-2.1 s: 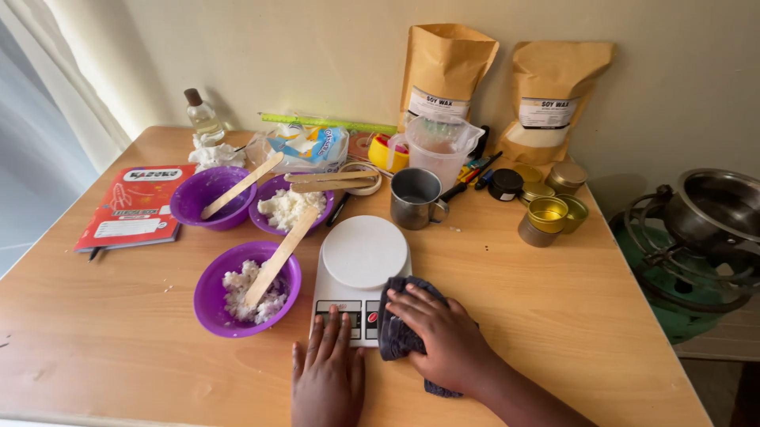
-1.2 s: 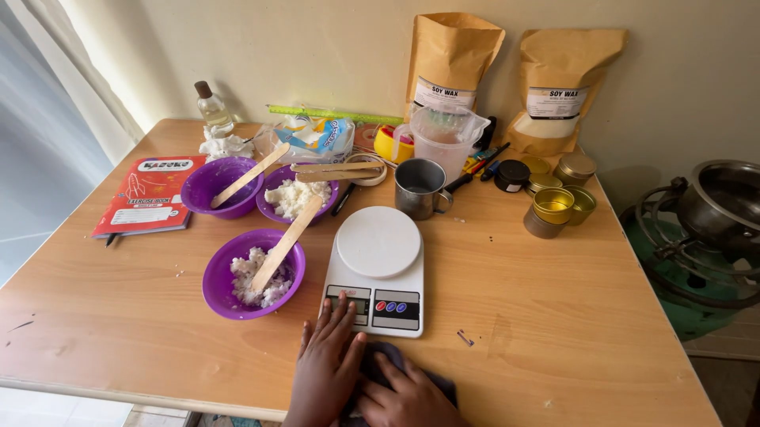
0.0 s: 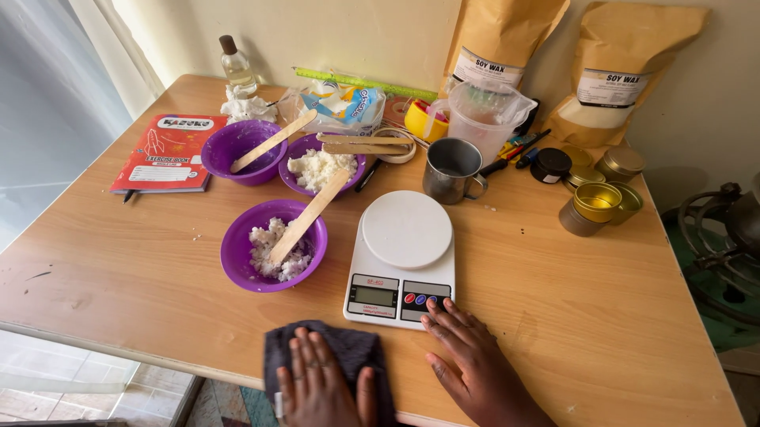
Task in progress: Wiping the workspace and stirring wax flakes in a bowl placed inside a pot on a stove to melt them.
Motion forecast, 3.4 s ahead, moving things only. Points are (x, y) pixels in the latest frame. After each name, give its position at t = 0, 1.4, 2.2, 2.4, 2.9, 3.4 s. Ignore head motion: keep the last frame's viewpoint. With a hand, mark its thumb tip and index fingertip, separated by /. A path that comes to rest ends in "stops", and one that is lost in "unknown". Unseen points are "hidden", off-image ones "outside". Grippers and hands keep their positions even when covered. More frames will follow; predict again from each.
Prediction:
dark grey cloth: (327, 370) (175, 241) (212, 249) stops
left hand: (367, 366)/(310, 333) (195, 195)/(155, 191) (522, 362)/(522, 336) (478, 332)/(460, 285) (437, 304)/(398, 255) (430, 300)/(399, 257)
right hand: (429, 357)/(422, 318) (433, 356)/(426, 315) (517, 382)/(509, 362) (512, 382)/(505, 370) (509, 382)/(503, 375) (503, 378)/(498, 375)

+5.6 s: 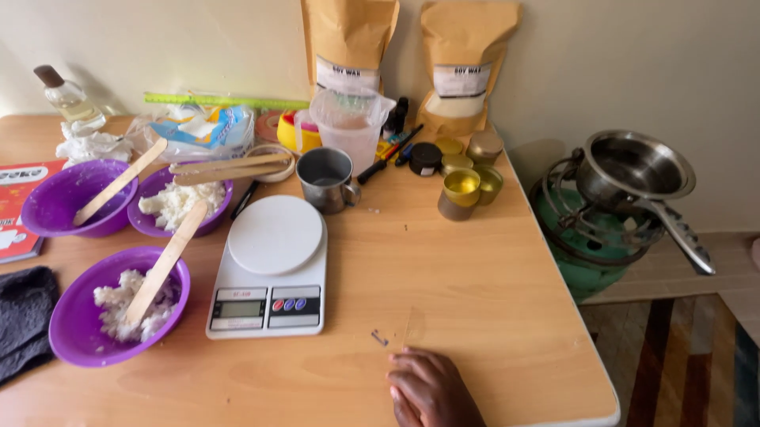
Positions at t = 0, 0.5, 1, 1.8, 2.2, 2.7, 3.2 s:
purple bowl of wax flakes: (120, 306) (120, 306) (120, 306) (117, 303) (245, 264) (380, 274) (374, 286)
wooden stirring stick: (166, 262) (166, 262) (166, 262) (158, 256) (291, 225) (416, 252) (405, 257)

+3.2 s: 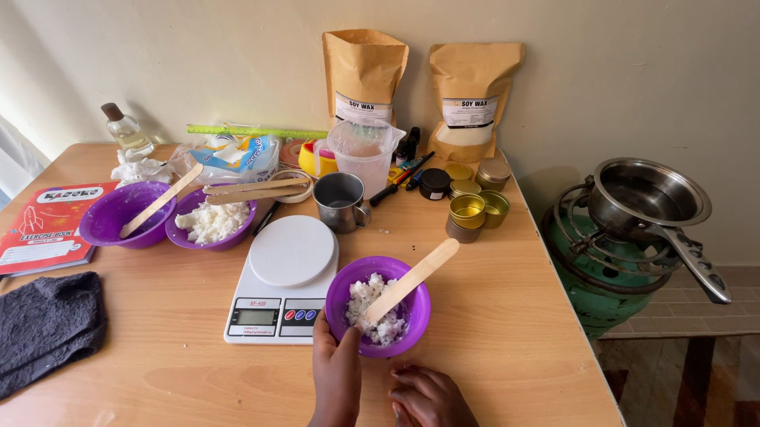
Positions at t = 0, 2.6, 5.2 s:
purple bowl of wax flakes: (378, 307) hidden (332, 315)
wooden stirring stick: (410, 281) hidden (336, 255)
right hand: (393, 402)/(392, 393) (611, 273)/(614, 283) unknown

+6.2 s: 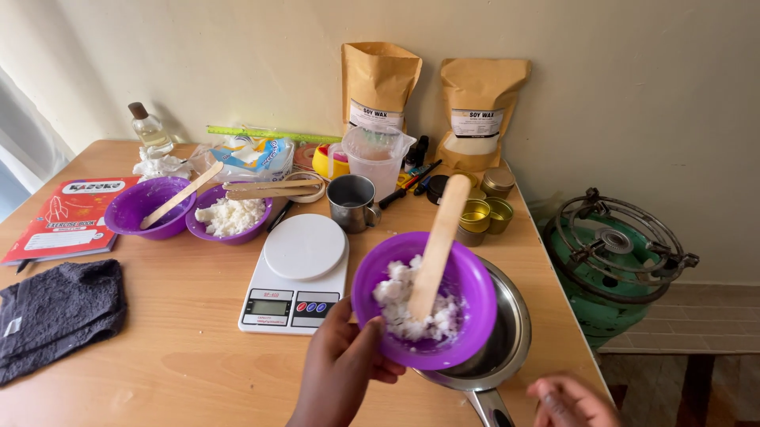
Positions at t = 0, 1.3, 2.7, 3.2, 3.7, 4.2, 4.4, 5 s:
purple bowl of wax flakes: (424, 301) (469, 311) (451, 320) (449, 309) (452, 308) stops
wooden stirring stick: (439, 247) (481, 274) (471, 284) (468, 275) (473, 273) (481, 272) (480, 270) (484, 281)
left hand: (378, 319)/(385, 311) (429, 320)/(407, 326) (370, 320)/(373, 298) (408, 390)/(420, 340) (413, 383)/(423, 341) (441, 401)/(444, 346) (436, 394)/(439, 340) (429, 395)/(438, 342)
right hand: (543, 387)/(527, 392) (482, 365)/(515, 296) (496, 414)/(478, 371) (497, 394)/(477, 368) (499, 394)/(475, 370) (492, 394)/(473, 365) (496, 384)/(471, 357) (531, 255)/(522, 240)

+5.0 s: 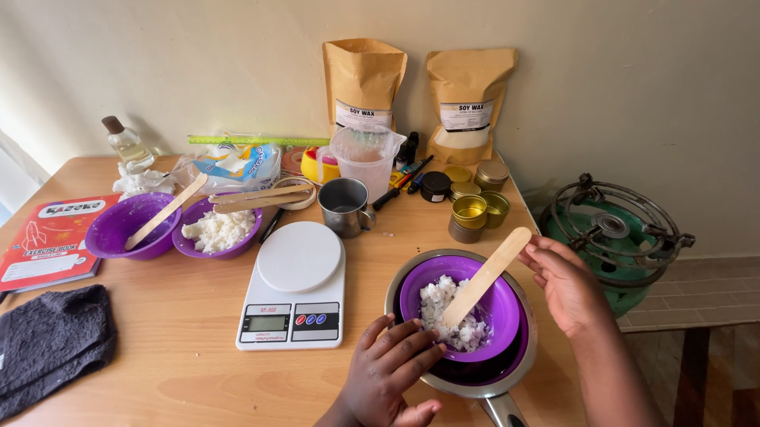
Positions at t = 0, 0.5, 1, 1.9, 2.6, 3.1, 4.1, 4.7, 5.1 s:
purple bowl of wax flakes: (460, 308) (464, 310) (464, 307) (453, 298) (463, 309) (468, 313) (447, 303) (459, 310) (474, 322)
wooden stirring stick: (486, 279) (519, 312) (565, 339) (523, 351) (549, 368) (523, 361) (527, 342) (524, 315) (538, 339)
left hand: (441, 405)/(445, 348) (441, 399)/(444, 348) (437, 393)/(438, 343) (460, 401)/(451, 348) (452, 396)/(442, 351) (450, 404)/(440, 353) (444, 399)/(437, 349) stops
right hand: (532, 250)/(521, 234) (547, 296)/(528, 286) (613, 350)/(587, 322) (540, 365)/(524, 347) (578, 385)/(558, 359) (539, 371)/(523, 359) (559, 347)/(545, 330) (551, 333)/(540, 312) (567, 354)/(551, 330)

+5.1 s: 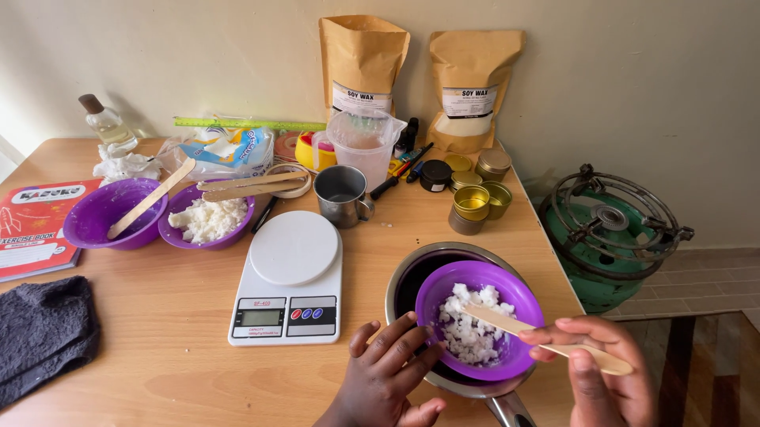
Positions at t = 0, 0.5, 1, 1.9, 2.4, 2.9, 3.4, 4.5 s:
purple bowl of wax flakes: (480, 320) (480, 321) (477, 314) (483, 320) (482, 321) (475, 316) (470, 316) (456, 309)
wooden stirring stick: (547, 339) (563, 330) (588, 335) (578, 351) (582, 334) (569, 329) (560, 333) (584, 338)
right hand: (580, 356)/(560, 329) (608, 339)/(587, 323) (629, 349)/(614, 325) (628, 366)/(604, 340) (606, 338)/(590, 330) (597, 329)/(574, 323) (586, 336)/(565, 331) (637, 348)/(625, 337)

